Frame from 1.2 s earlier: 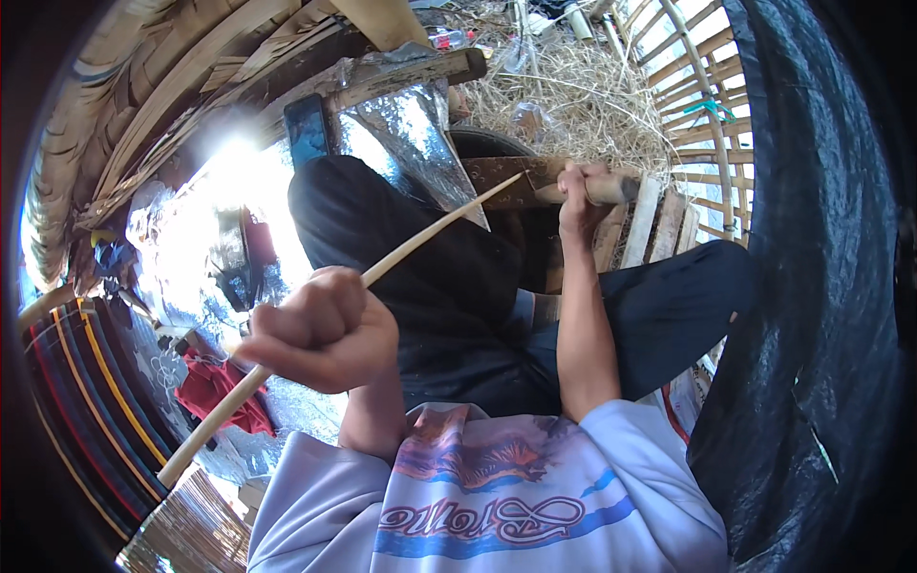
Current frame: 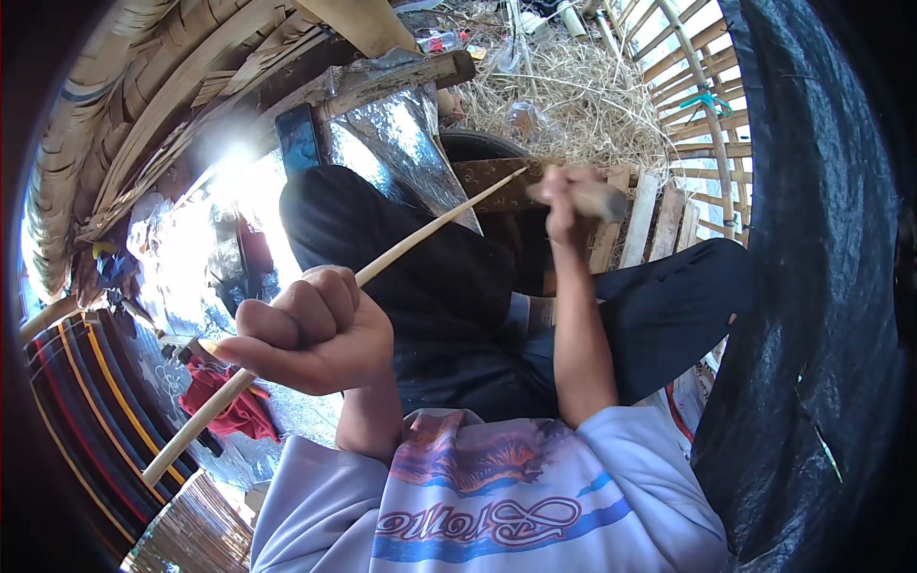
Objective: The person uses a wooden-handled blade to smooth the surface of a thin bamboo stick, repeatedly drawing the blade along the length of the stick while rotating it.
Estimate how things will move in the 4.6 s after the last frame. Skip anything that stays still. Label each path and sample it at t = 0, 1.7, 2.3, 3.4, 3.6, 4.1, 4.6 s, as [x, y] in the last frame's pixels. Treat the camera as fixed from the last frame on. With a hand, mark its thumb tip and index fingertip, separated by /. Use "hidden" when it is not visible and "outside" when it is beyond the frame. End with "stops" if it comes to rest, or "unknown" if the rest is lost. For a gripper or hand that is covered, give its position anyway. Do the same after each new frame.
thin bamboo stick: [372, 268] [376, 233] [362, 190] [342, 186] [345, 180] [335, 197] [344, 193]
wooden-handled blade: [570, 195] [565, 175] [575, 169] [568, 170] [570, 165] [574, 184] [575, 181]
left hand: [213, 355]/[289, 344] [195, 299]/[281, 295] [172, 212]/[254, 229] [145, 247]/[231, 211] [148, 240]/[235, 209] [148, 244]/[229, 218] [149, 252]/[236, 229]
right hand: [552, 170]/[557, 184] [549, 160]/[555, 169] [557, 157]/[564, 173] [547, 153]/[554, 167] [548, 148]/[555, 165] [556, 163]/[562, 179] [561, 169]/[564, 183]

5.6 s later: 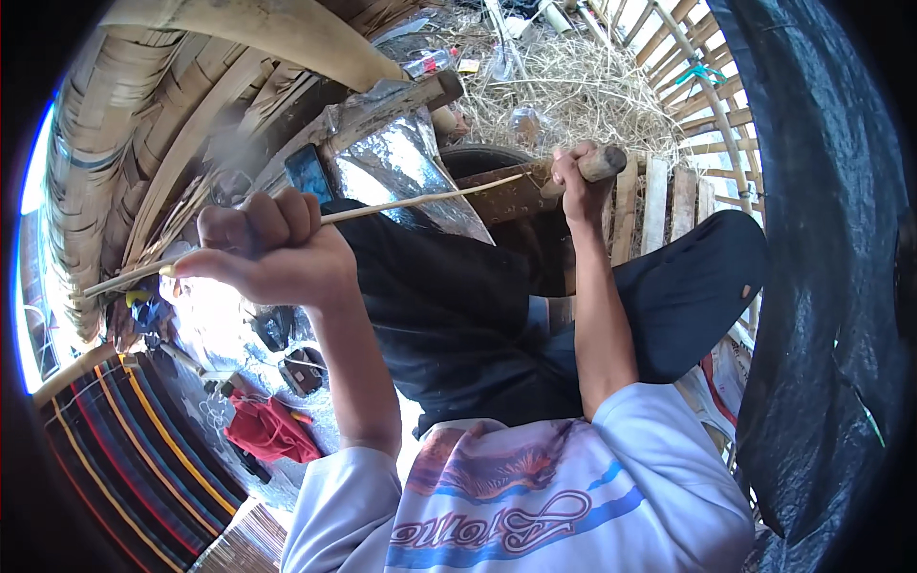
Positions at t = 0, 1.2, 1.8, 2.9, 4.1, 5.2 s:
thin bamboo stick: [338, 216] [352, 235] [353, 229] [297, 247] [328, 262] [332, 217]
wooden-handled blade: [579, 169] [564, 171] [562, 168] [564, 176] [564, 182] [576, 175]
left hand: [173, 284]/[243, 241] [187, 319]/[261, 268] [185, 315]/[257, 266] [187, 310]/[277, 260] [205, 331]/[268, 297] [184, 233]/[267, 220]
right hand: [553, 151]/[565, 165] [541, 161]/[551, 177] [539, 158]/[548, 172] [541, 161]/[554, 176] [557, 159]/[568, 175] [577, 143]/[589, 160]

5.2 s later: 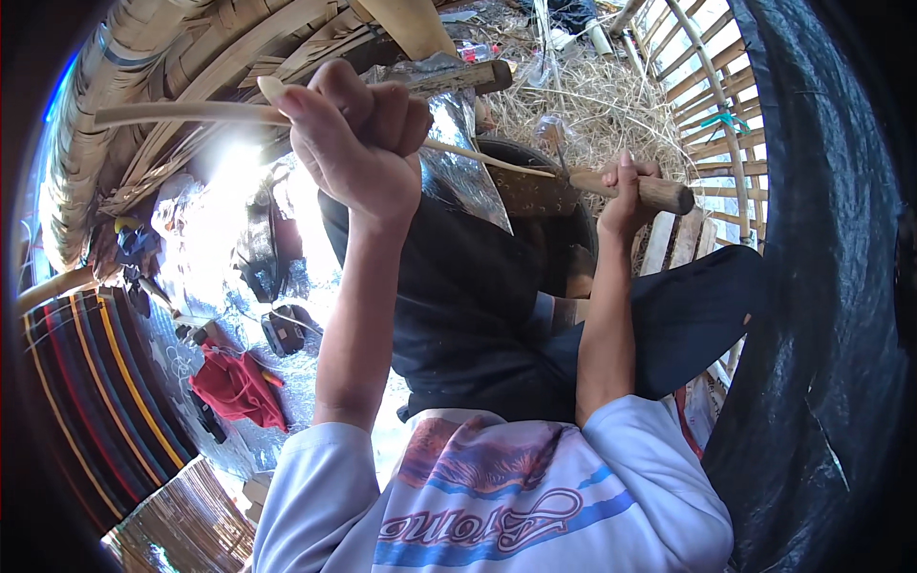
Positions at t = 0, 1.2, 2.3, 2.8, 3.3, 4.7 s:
thin bamboo stick: [427, 143] [421, 118] [437, 88] [473, 93] [499, 119] [433, 96]
wooden-handled blade: [610, 185] [611, 178] [596, 174] [603, 176] [631, 172] [609, 184]
left hand: [263, 103]/[343, 132] [280, 35]/[349, 86] outside/[349, 26] outside outside outside/[348, 6]
right hand: [618, 156]/[625, 175] [618, 144]/[628, 164] [595, 144]/[606, 156] [606, 139]/[619, 157] [631, 135]/[641, 154] [624, 148]/[633, 163]

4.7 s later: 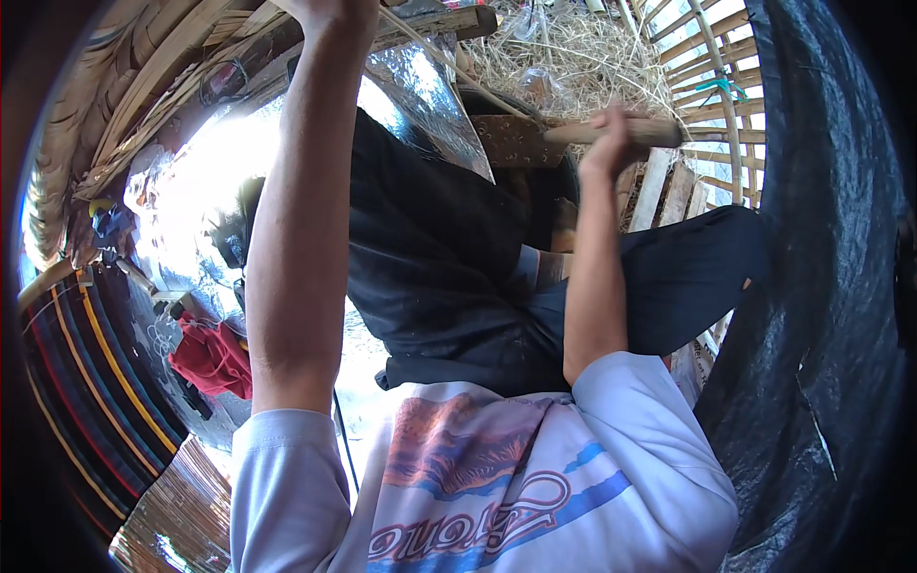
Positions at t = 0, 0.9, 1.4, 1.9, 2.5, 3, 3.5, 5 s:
thin bamboo stick: [401, 26] [417, 16] [442, 21] [444, 21] [447, 22] [420, 17] [381, 37] [382, 35]
wooden-handled blade: [599, 133] [580, 121] [588, 121] [602, 122] [593, 123] [582, 123] [576, 123] [606, 130]
right hand: [616, 96]/[625, 112] [566, 94]/[577, 111] [583, 87]/[595, 102] [596, 82]/[605, 100] [596, 90]/[602, 107] [575, 97]/[585, 111] [566, 99]/[578, 112] [604, 95]/[611, 113]

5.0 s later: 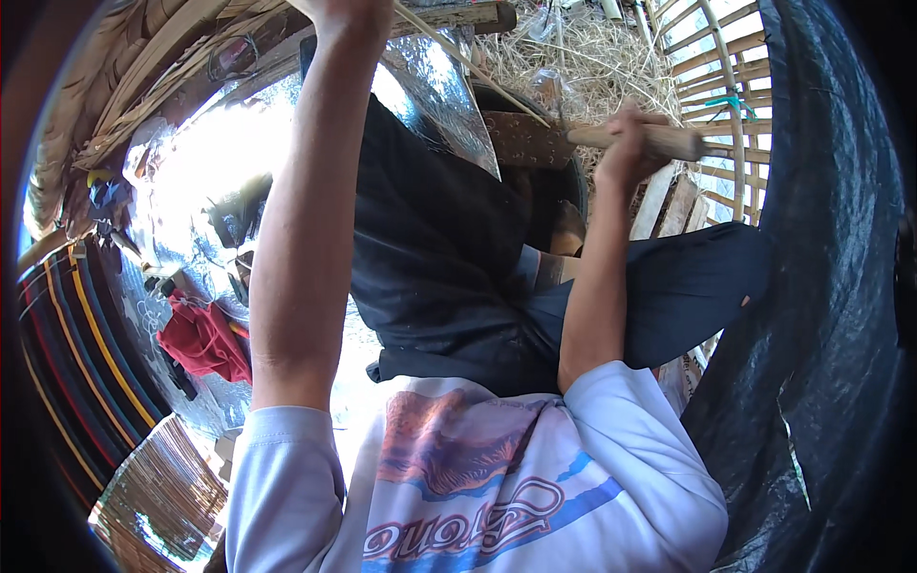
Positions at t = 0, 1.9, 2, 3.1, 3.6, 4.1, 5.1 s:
thin bamboo stick: [413, 19] [399, 31] [399, 30] [427, 19] [414, 20] [353, 133] [478, 322]
wooden-handled blade: [619, 138] [603, 132] [613, 132] [588, 125] [597, 130] [610, 153] [607, 151]
left hand: outside outside outside outside outside [182, 189]/[241, 163] [412, 457]/[437, 380]
right hand: [620, 103]/[625, 121] [599, 98]/[608, 114] [617, 96]/[627, 111] [578, 103]/[583, 119] [592, 105]/[600, 114] [629, 132]/[632, 140] [609, 133]/[615, 138]

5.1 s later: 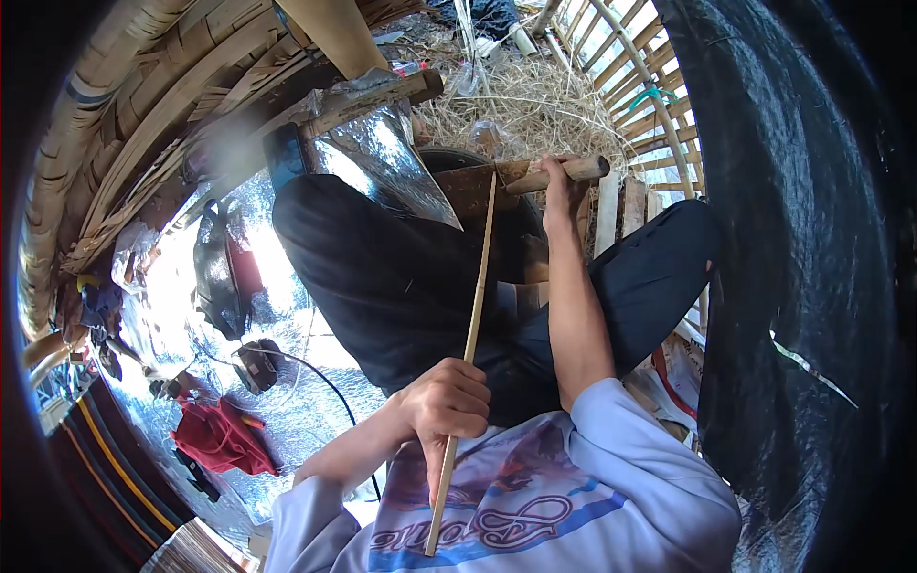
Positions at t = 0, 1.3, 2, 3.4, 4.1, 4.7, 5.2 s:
thin bamboo stick: [470, 348] [269, 292] [286, 298] [294, 292] [299, 288] [297, 287] [314, 273]
wooden-handled blade: [547, 176] [553, 188] [480, 247] [462, 224] [474, 211] [516, 186] [512, 199]
left hand: [443, 483]/[449, 411] [245, 521]/[262, 414] [226, 491]/[259, 396] [203, 434]/[247, 368] [202, 435]/[241, 373] [195, 447]/[230, 387] [188, 426]/[231, 370]
right hand: [544, 159]/[551, 162] [535, 167]/[542, 178] [458, 224]/[473, 228] [441, 216]/[456, 215] [452, 198]/[466, 201] [506, 172]/[517, 179] [518, 176]/[520, 183]

